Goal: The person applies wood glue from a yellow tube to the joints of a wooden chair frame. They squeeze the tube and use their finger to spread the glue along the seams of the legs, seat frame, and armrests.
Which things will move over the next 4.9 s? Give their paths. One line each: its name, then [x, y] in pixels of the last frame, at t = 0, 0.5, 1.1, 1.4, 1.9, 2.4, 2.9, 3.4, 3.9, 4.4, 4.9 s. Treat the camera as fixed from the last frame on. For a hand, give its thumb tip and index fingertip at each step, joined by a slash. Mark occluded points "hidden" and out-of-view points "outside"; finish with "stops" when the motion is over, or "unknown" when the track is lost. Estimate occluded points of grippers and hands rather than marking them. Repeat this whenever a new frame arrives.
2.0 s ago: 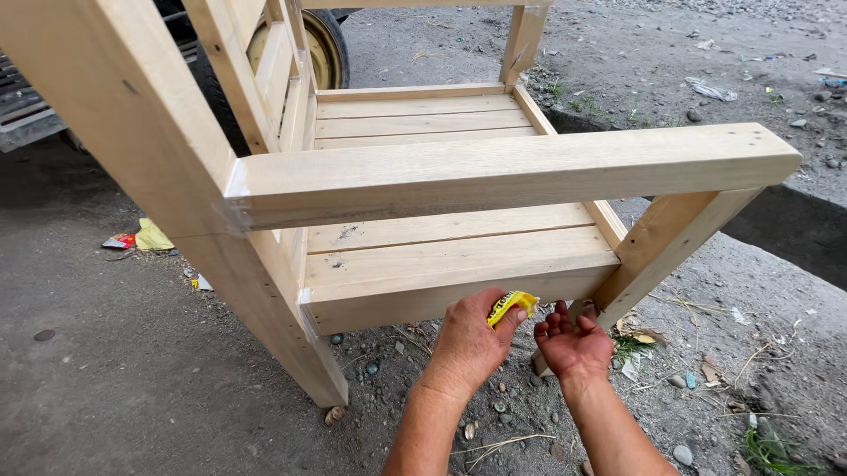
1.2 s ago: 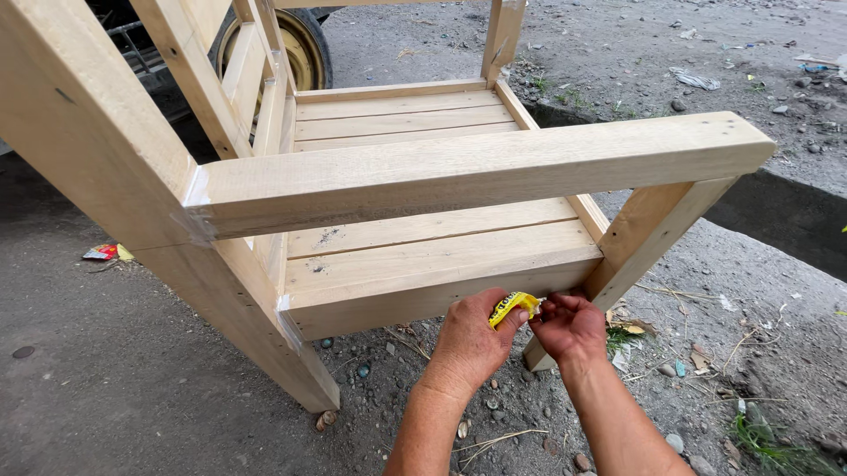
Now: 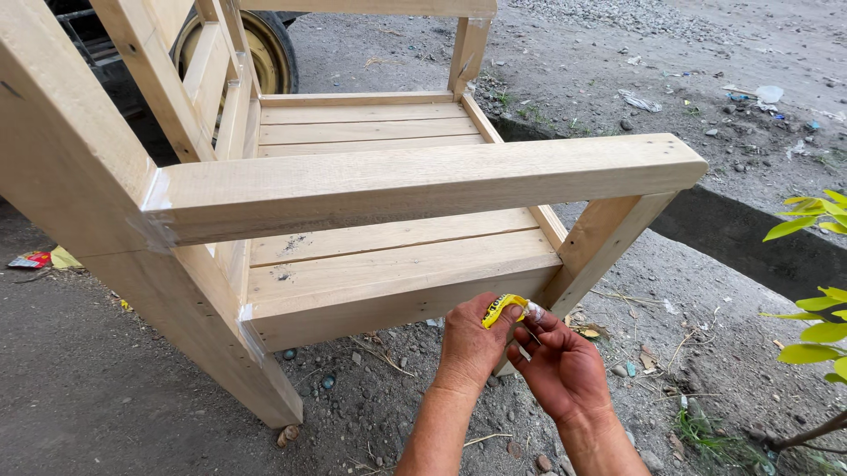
yellow glue tube: [498, 307] [500, 260] [513, 242] [513, 240] [513, 238] [507, 240] [511, 244] [519, 248] [520, 255] [524, 258] [515, 257]
left hand: [520, 305]/[510, 308] [513, 258]/[506, 268] [525, 240]/[517, 246] [525, 238]/[517, 244] [527, 235]/[518, 241] [520, 238]/[511, 243] [524, 243]/[515, 247] [532, 249]/[524, 252] [533, 257]/[524, 259] [537, 259]/[528, 260] [528, 259]/[520, 261]
right hand: [544, 336]/[533, 313] [571, 253]/[566, 223] [559, 235]/[562, 202] [560, 234]/[558, 203] [575, 228]/[559, 200] [568, 234]/[550, 211] [567, 248]/[548, 219] [552, 248]/[549, 214] [552, 265]/[558, 223] [545, 261]/[554, 218] [556, 268]/[556, 229]

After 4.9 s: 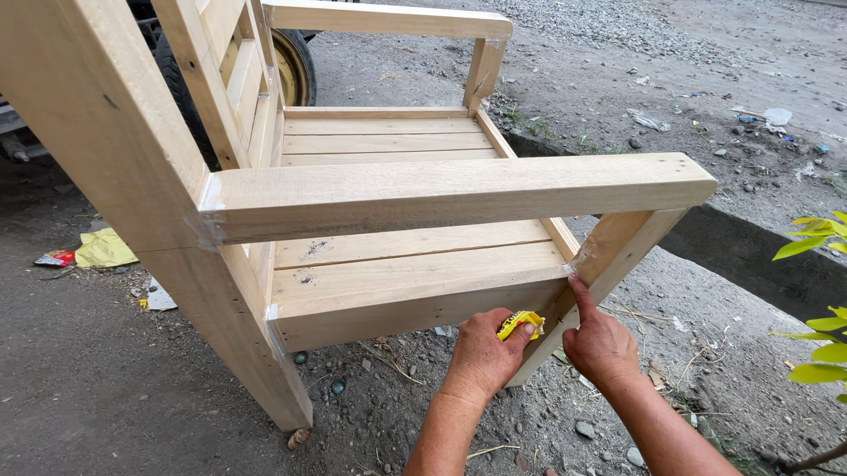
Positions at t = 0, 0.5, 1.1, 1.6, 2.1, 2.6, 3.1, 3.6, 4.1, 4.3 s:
yellow glue tube: [513, 321] [516, 321] [519, 320] [519, 322] [518, 325] [514, 321] [506, 315] [495, 307] stops
left hand: [533, 328]/[521, 325] [536, 329]/[524, 325] [537, 328]/[525, 324] [539, 330]/[525, 323] [539, 334]/[524, 327] [534, 329]/[521, 325] [524, 321]/[512, 321] [515, 313]/[505, 306] [517, 307]/[509, 307] [514, 306]/[508, 304]
right hand: [574, 332]/[576, 275] [564, 316]/[569, 260] [565, 316]/[569, 260] [575, 322]/[577, 261] [588, 311]/[581, 248] [573, 304]/[582, 257] [577, 298]/[575, 247] [571, 307]/[561, 266] [543, 321]/[533, 303] [539, 320]/[528, 304]

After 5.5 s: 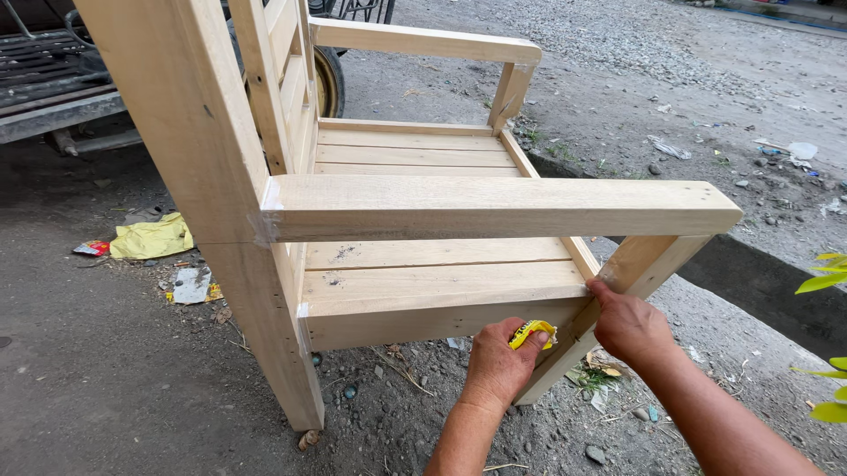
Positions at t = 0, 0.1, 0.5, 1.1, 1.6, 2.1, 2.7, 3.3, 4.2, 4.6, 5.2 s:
right hand: [612, 310]/[593, 282] [608, 307]/[591, 281] [611, 328]/[594, 288] [580, 357]/[597, 293] [559, 356]/[592, 299] [565, 360]/[562, 339] [566, 370]/[556, 347] [567, 367]/[565, 343] [558, 367]/[575, 307] [550, 351]/[590, 303] [535, 346]/[586, 300]

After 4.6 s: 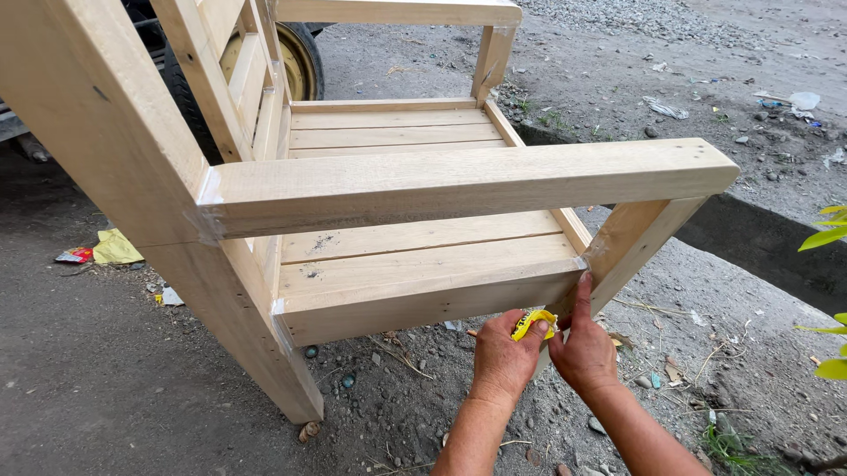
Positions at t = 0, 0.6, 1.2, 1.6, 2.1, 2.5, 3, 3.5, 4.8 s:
left hand: [546, 322]/[537, 322] [534, 324]/[524, 324] [532, 326]/[524, 327] [531, 325]/[523, 328] [531, 332]/[520, 330] [533, 328]/[525, 330] [530, 326]/[519, 322] [539, 329]/[527, 326] [532, 330]/[523, 330]
right hand: [555, 331]/[595, 277] [538, 327]/[590, 274] [536, 342]/[574, 295] [538, 342]/[575, 296] [528, 348]/[559, 306] [543, 326]/[573, 281] [535, 328]/[556, 302] [549, 310]/[555, 286] [543, 320]/[577, 277]

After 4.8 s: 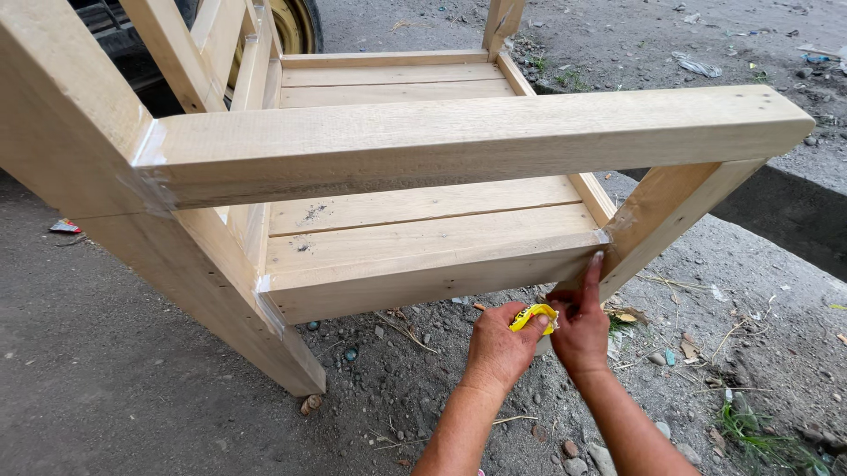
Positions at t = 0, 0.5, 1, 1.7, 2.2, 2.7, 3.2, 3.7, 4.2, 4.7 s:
yellow glue tube: [527, 315] [530, 317] [533, 315] [527, 309] [531, 309] [533, 307] [529, 303] [535, 303] [537, 299] [524, 290]
left hand: [547, 319]/[536, 317] [550, 321]/[536, 317] [553, 320]/[541, 316] [546, 315]/[533, 309] [552, 315]/[539, 310] [554, 314]/[541, 309] [550, 307]/[536, 300] [557, 309]/[540, 303] [560, 305]/[547, 301] [549, 290]/[544, 287]
right hand: [558, 304]/[600, 257] [537, 323]/[586, 271] [542, 316]/[584, 274] [536, 313]/[575, 272] [551, 291]/[553, 276] [568, 282]/[593, 239] [578, 278]/[596, 231] [584, 281]/[615, 213] [593, 280]/[614, 210] [569, 307]/[557, 290]

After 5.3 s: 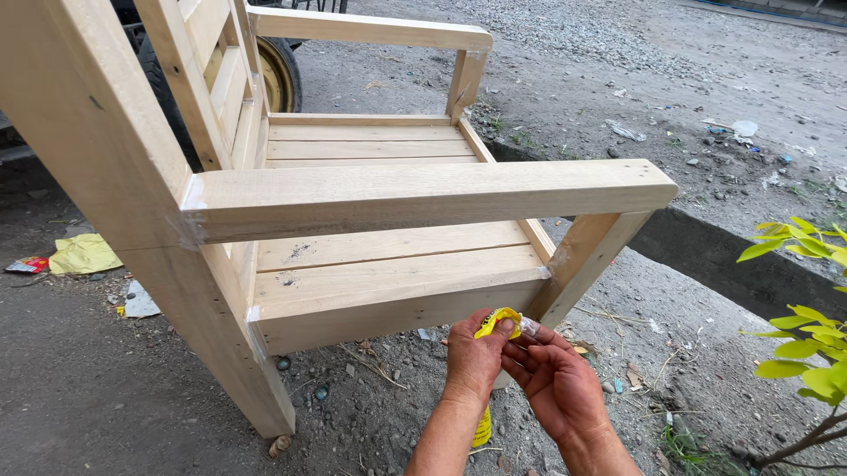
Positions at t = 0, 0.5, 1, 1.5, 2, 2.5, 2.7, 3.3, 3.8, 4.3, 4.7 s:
yellow glue tube: [491, 321] [494, 318] [490, 316] [488, 317] [489, 317] [488, 317] [486, 318] [485, 320] [475, 317] [467, 318] [463, 318]
left hand: [512, 318]/[510, 312] [513, 318]/[508, 314] [509, 315]/[504, 314] [506, 319]/[500, 317] [507, 318]/[503, 316] [507, 318]/[501, 318] [506, 317]/[499, 316] [504, 320]/[494, 317] [497, 309]/[495, 308] [491, 310]/[488, 317] [485, 310]/[480, 314]
right hand: [535, 347]/[524, 327] [555, 336]/[552, 308] [576, 291]/[598, 261] [570, 283]/[589, 261] [573, 288]/[592, 262] [575, 291]/[583, 259] [574, 294]/[604, 253] [558, 294]/[587, 262] [516, 327]/[514, 309] [517, 337]/[505, 321] [509, 340]/[498, 322]

